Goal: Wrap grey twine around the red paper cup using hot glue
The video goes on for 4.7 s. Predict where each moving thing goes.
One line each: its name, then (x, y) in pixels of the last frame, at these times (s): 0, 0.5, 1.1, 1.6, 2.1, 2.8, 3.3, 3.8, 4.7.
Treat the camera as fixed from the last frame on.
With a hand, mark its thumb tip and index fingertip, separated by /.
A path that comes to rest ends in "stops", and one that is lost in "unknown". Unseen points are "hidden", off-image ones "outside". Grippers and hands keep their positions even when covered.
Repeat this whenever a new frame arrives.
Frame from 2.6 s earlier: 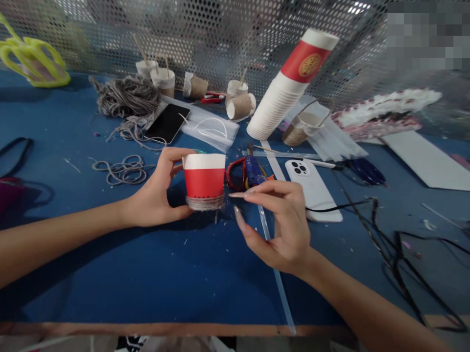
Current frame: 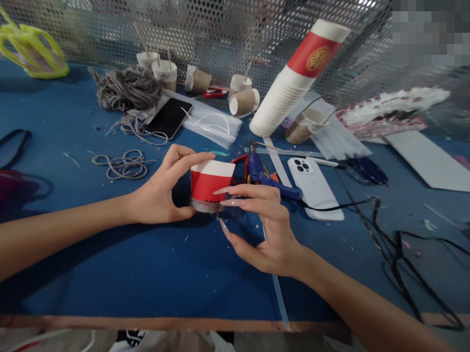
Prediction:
red and white paper cup: (211, 187) (211, 187) (211, 185) (210, 185) (214, 185) (213, 186) (213, 187) (214, 187) (217, 197)
grey twine strand: (206, 207) (206, 208) (208, 208) (208, 208) (211, 210) (209, 213) (210, 214) (210, 213) (214, 222)
left hand: (191, 199)/(214, 155) (192, 199)/(215, 157) (192, 200)/(206, 158) (196, 203)/(200, 160) (198, 208)/(207, 154) (196, 211)/(207, 158) (195, 210)/(208, 158) (194, 213)/(208, 158) (200, 219)/(215, 164)
right hand: (233, 224)/(232, 208) (232, 226)/(229, 211) (236, 222)/(237, 208) (233, 214)/(246, 205) (235, 214)/(257, 203) (235, 214)/(246, 216) (234, 217)/(243, 218) (234, 218)/(249, 221) (226, 224)/(259, 174)

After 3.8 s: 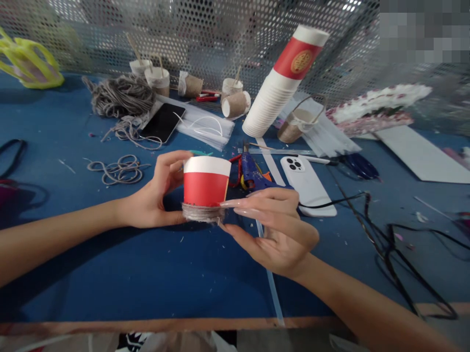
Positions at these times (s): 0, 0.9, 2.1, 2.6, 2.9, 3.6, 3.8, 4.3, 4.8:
red and white paper cup: (206, 188) (208, 197) (205, 189) stops
left hand: (189, 214)/(198, 159) (194, 219)/(204, 165) (197, 206)/(193, 163) (196, 205)/(195, 163) (193, 207)/(190, 163) (197, 212)/(191, 163) (195, 210)/(191, 163) (193, 204)/(191, 161) (194, 205)/(194, 163)
right hand: (226, 217)/(238, 218) (219, 224)/(244, 173) (239, 217)/(237, 234) (231, 215)/(252, 240) (240, 207)/(246, 238) (235, 203)/(243, 226) (236, 215)/(243, 236) (224, 242)/(234, 260) (240, 212)/(241, 227)

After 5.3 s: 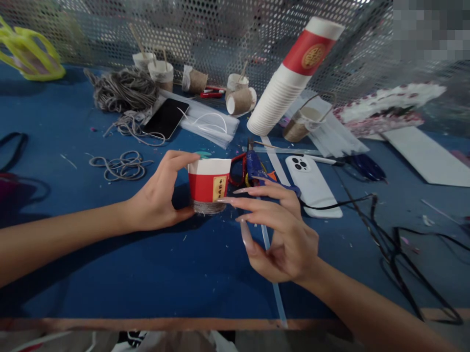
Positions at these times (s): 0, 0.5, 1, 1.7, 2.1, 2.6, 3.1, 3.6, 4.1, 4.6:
red and white paper cup: (209, 185) (209, 186) (210, 186) (203, 191) (204, 194) (185, 150) (191, 154) (212, 188) (220, 208) (217, 201)
grey twine strand: (209, 207) (208, 207) (209, 207) (198, 213) (198, 217) (192, 170) (199, 175) (215, 213) (208, 235) (210, 227)
left hand: (198, 203)/(204, 155) (200, 206)/(204, 158) (201, 207)/(208, 156) (198, 214)/(213, 159) (198, 218)/(213, 159) (192, 177)/(184, 129) (190, 183)/(177, 132) (211, 211)/(204, 145) (220, 245)/(226, 172) (218, 222)/(215, 155)
right hand: (246, 229)/(246, 227) (249, 227)/(245, 226) (250, 228)/(243, 228) (226, 251)/(241, 240) (227, 246)/(240, 242) (236, 209)/(253, 206) (231, 205)/(252, 180) (224, 232)/(229, 169) (211, 234)/(211, 183) (218, 219)/(215, 187)

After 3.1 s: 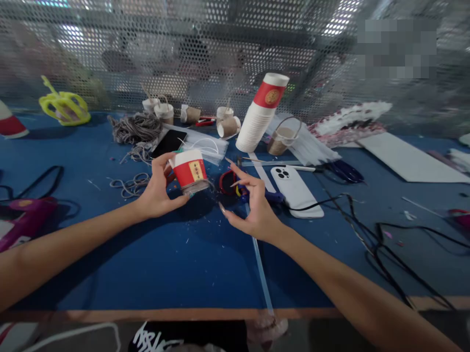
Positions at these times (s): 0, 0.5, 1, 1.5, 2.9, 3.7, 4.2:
red and white paper cup: (189, 172) (206, 196) (212, 211) (210, 206) (181, 162) (173, 155) (178, 157)
grey twine strand: (196, 188) (209, 215) (204, 232) (206, 227) (186, 177) (162, 156) (170, 158)
left hand: (190, 195)/(178, 157) (207, 216)/(196, 166) (215, 242)/(212, 182) (212, 223)/(205, 172) (194, 180)/(170, 145) (147, 140)/(180, 148) (158, 143)/(187, 153)
right hand: (224, 210)/(236, 188) (216, 227)/(219, 181) (206, 230)/(206, 194) (211, 218)/(209, 196) (225, 197)/(240, 222) (225, 199)/(235, 214) (223, 208)/(224, 206)

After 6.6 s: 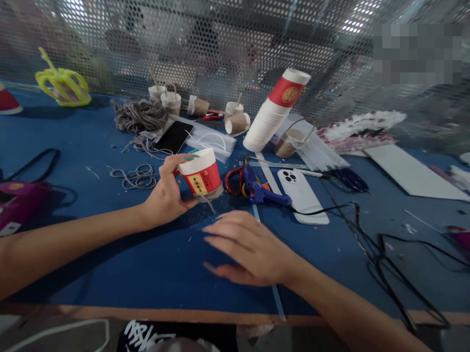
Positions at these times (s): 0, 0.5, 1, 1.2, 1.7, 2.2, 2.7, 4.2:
red and white paper cup: (201, 175) (191, 161) (195, 168) (198, 171) (202, 174) stops
blue hot glue gun: (257, 189) (256, 188) (292, 165) (293, 173) (259, 200) (260, 205) stops
grey twine strand: (209, 196) (201, 178) (201, 188) (203, 191) (201, 195) stops
left hand: (205, 196)/(190, 160) (200, 190)/(175, 151) (203, 195)/(183, 152) (203, 196)/(189, 154) (197, 193)/(197, 158) (197, 192)/(199, 158) (197, 193)/(201, 160) (198, 196)/(196, 161)
right hand: (214, 268)/(204, 246) (272, 201)/(264, 186) (274, 172)/(281, 174) (272, 179)/(276, 193) (239, 212)/(241, 209) (240, 214)/(246, 219) (242, 212)/(247, 217) (242, 214)/(250, 219)

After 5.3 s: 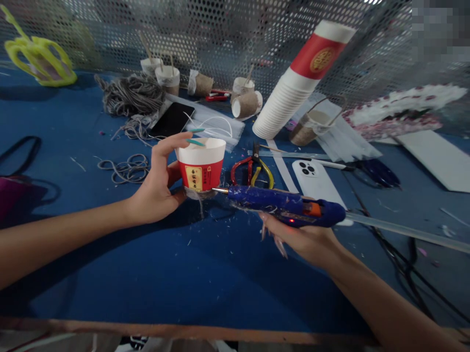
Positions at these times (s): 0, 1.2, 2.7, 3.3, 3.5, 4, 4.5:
red and white paper cup: (201, 168) (198, 168) (195, 171) (194, 173) (194, 174) (195, 160) (199, 161)
blue hot glue gun: (285, 206) (286, 203) (282, 202) (281, 202) (281, 202) (268, 178) (269, 188)
grey twine strand: (201, 195) (199, 195) (197, 199) (197, 201) (197, 203) (201, 186) (205, 186)
left hand: (200, 193)/(189, 146) (199, 191)/(184, 144) (205, 206)/(184, 144) (205, 205)/(184, 147) (205, 204)/(188, 150) (202, 198)/(181, 135) (199, 195)/(177, 133)
right hand: (252, 213)/(268, 229) (262, 210)/(280, 231) (261, 212)/(279, 232) (261, 213)/(279, 234) (259, 214)/(277, 235) (248, 196)/(272, 173) (295, 182)/(282, 170)

